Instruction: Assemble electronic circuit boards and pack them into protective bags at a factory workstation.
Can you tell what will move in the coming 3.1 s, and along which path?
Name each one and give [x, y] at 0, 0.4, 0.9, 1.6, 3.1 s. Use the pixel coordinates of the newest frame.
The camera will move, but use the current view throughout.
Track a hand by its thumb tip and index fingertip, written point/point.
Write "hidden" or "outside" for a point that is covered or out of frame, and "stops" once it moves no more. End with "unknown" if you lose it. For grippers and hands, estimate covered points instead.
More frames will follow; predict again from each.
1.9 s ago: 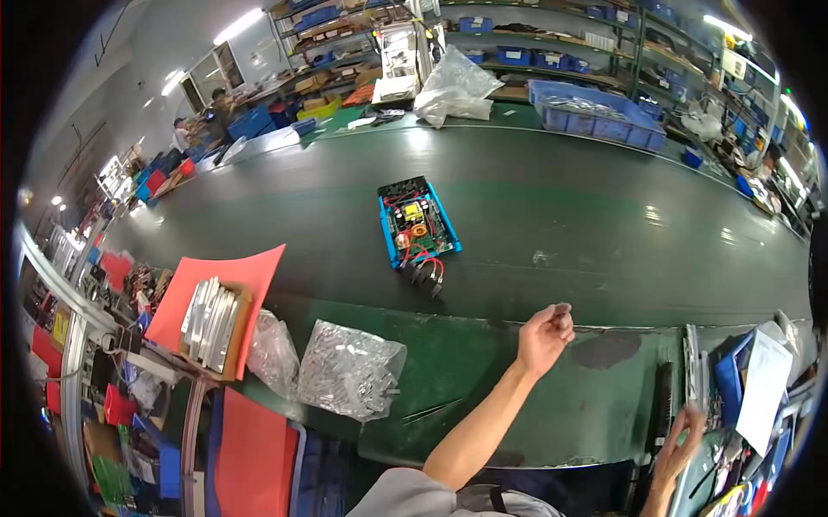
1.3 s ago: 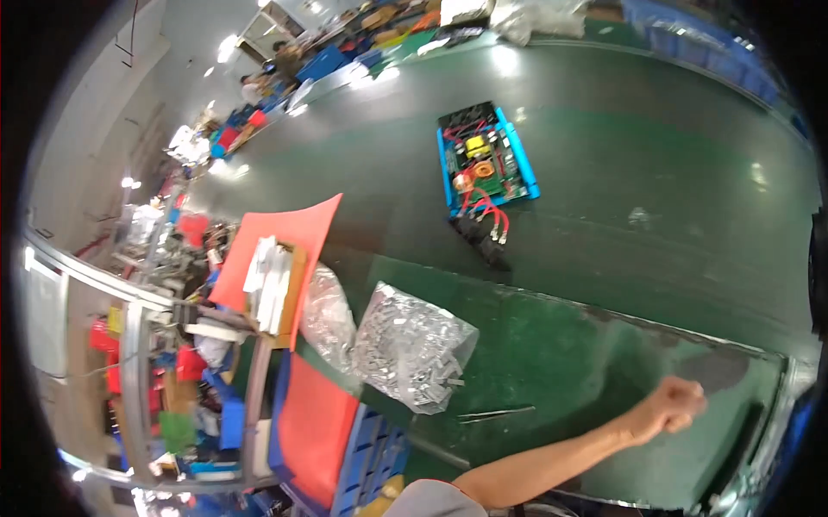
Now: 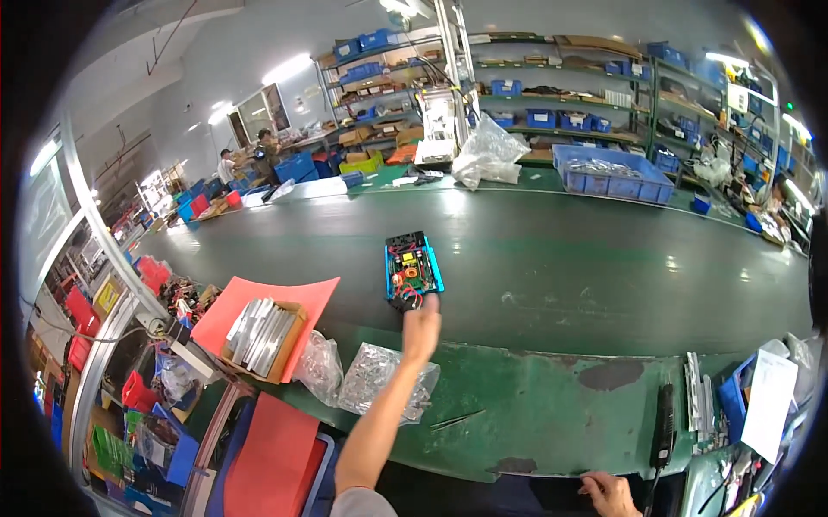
blue-cased circuit board assembly: [411, 268] [411, 268] [429, 250] [426, 249] hidden
left hand: [430, 297]/[423, 332] [376, 288]/[365, 291] [465, 273]/[456, 261] [638, 412]/[647, 378] [643, 434]/[654, 462]
right hand: [586, 484]/[585, 479] [587, 430]/[585, 429] [589, 422]/[590, 424] [590, 339]/[589, 338] [583, 339]/[592, 356]

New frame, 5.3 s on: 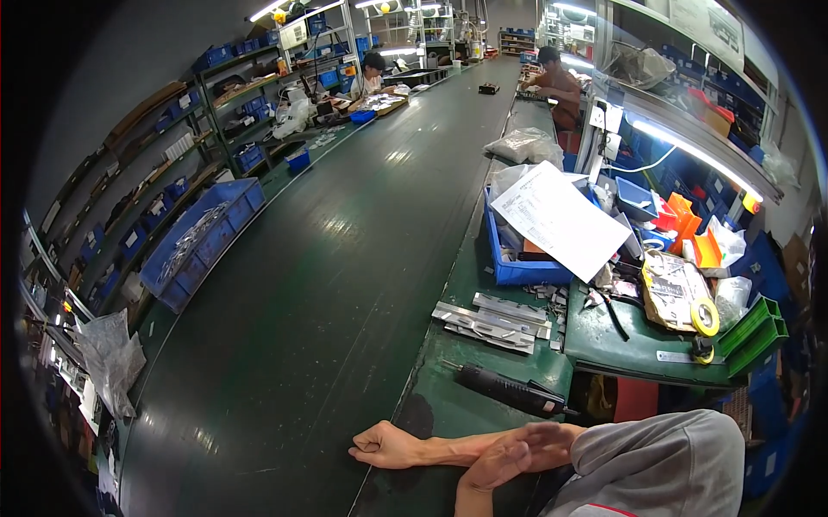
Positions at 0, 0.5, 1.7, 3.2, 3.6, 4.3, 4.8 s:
left hand: [522, 434]/[551, 412] [424, 427]/[443, 414] [380, 457]/[406, 427] [430, 412]/[425, 402] [457, 405]/[443, 399] [433, 427]/[426, 421] [430, 424]/[426, 421]
right hand: [349, 449]/[378, 443] [346, 436]/[375, 432] [414, 445]/[418, 439] [687, 368]/[695, 380] [632, 350]/[651, 354] [633, 365]/[647, 372] [601, 291]/[594, 291]

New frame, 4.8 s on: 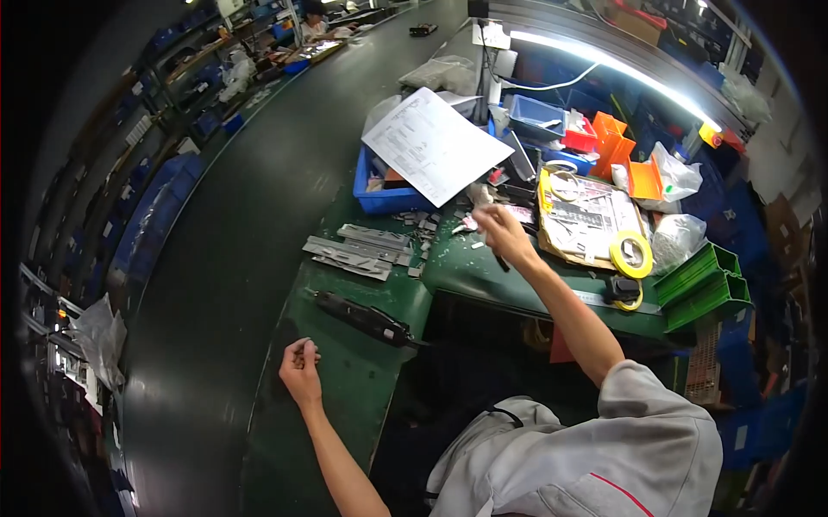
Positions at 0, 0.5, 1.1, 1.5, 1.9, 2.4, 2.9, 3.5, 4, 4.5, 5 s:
white paper sheet: [435, 146] [475, 119] [464, 130] [462, 142] stops
orange-brown rectangular board: [393, 176] [393, 176] [393, 176] [422, 163] [389, 248] [316, 437] stops
left hand: [304, 344]/[304, 341] [307, 341]/[308, 339] [308, 340]/[309, 340] [306, 339]/[308, 339] [301, 343]/[304, 341] [249, 451]/[251, 444] [276, 423]/[270, 417] [281, 418]/[276, 414] [276, 421]/[275, 421] [263, 423]/[269, 426] [258, 422]/[264, 425]
right hand: [473, 214]/[474, 215] [498, 144]/[501, 155] [457, 177]/[464, 176] [450, 159]/[452, 165] [428, 240]/[428, 250] [328, 408]/[335, 392] [334, 370]/[349, 366] [342, 348]/[348, 335] [319, 379]/[330, 370] [321, 372]/[332, 374] [323, 366]/[340, 371]

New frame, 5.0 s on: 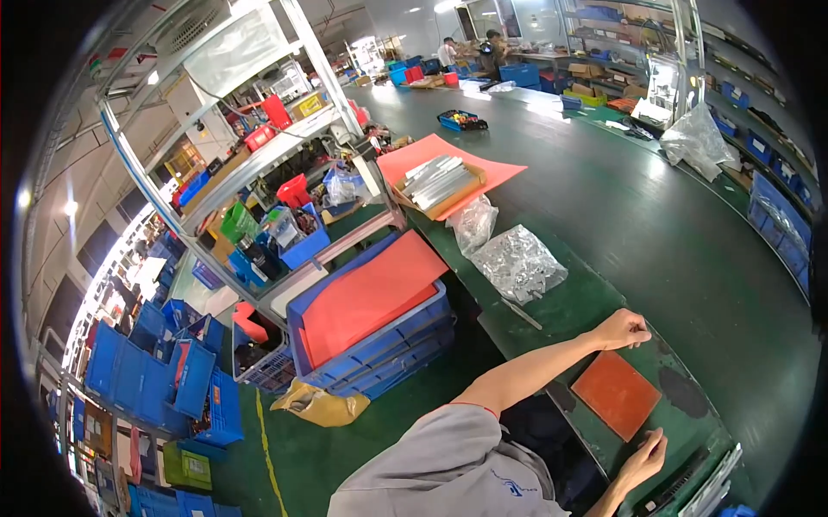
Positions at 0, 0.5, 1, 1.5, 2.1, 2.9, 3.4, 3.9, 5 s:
left hand: [644, 337]/[638, 340] [647, 338]/[640, 342] [649, 343]/[645, 344] [654, 356]/[649, 355] [655, 352]/[647, 354] [703, 452]/[687, 481] [679, 508]/[669, 514] [690, 423]/[694, 440] [657, 476]/[657, 509]
right hand: [658, 431]/[644, 440] [659, 427]/[644, 439] [660, 429]/[650, 438] [659, 430]/[660, 438] [661, 430]/[660, 441] [718, 382]/[714, 370] [711, 388]/[708, 377] [686, 370]/[687, 364] [688, 365]/[683, 361]

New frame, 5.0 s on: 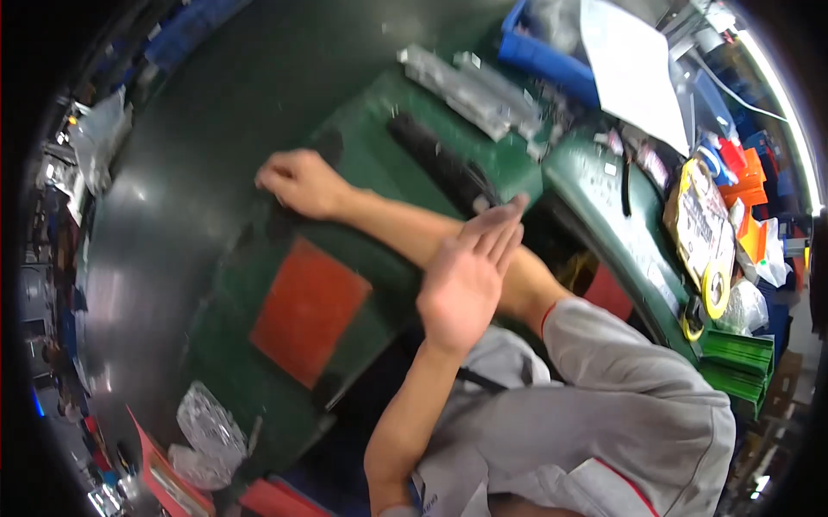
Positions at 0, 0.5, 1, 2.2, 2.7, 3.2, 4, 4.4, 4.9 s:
left hand: [417, 239]/[482, 202] [264, 328]/[285, 301] [245, 375]/[231, 366] [233, 273]/[229, 257] [242, 289]/[240, 277] [232, 285]/[229, 276] [217, 241]/[233, 231] [213, 255]/[230, 244] [222, 254]/[238, 248]
right hand: [261, 187]/[259, 193] [259, 202]/[257, 201] [258, 195]/[259, 189] [347, 129]/[337, 68] [516, 181]/[516, 164] [432, 138]/[426, 98] [274, 174]/[263, 144] [276, 179]/[267, 162] [273, 180]/[270, 170]

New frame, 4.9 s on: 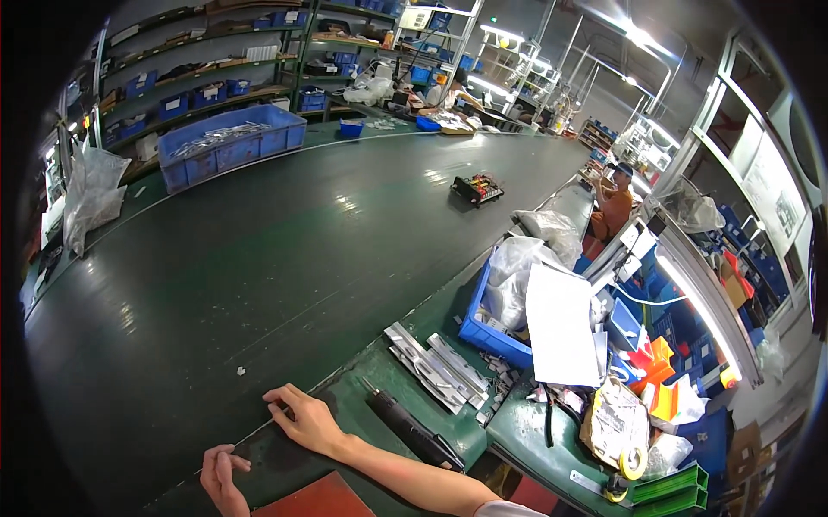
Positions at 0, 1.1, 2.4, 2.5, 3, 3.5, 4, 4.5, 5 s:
circuit board assembly with black end panels: [477, 190] [477, 190] [477, 190] [477, 190] [477, 190] [477, 190] [359, 215] [283, 257] [230, 414]
left hand: [214, 454]/[228, 452] [227, 446]/[239, 447] [229, 445]/[239, 449] [226, 446]/[237, 449] [228, 449]/[240, 453] [235, 462]/[245, 466] [233, 470]/[243, 475] [242, 450]/[249, 452] [227, 453]/[240, 454]
right hand: [270, 408]/[267, 397] [274, 399]/[271, 390] [272, 402]/[269, 393] [271, 403]/[268, 397] [292, 319]/[294, 314] [449, 231]/[452, 231] [430, 213]/[434, 199] [359, 272]/[360, 255] [261, 484]/[224, 449]

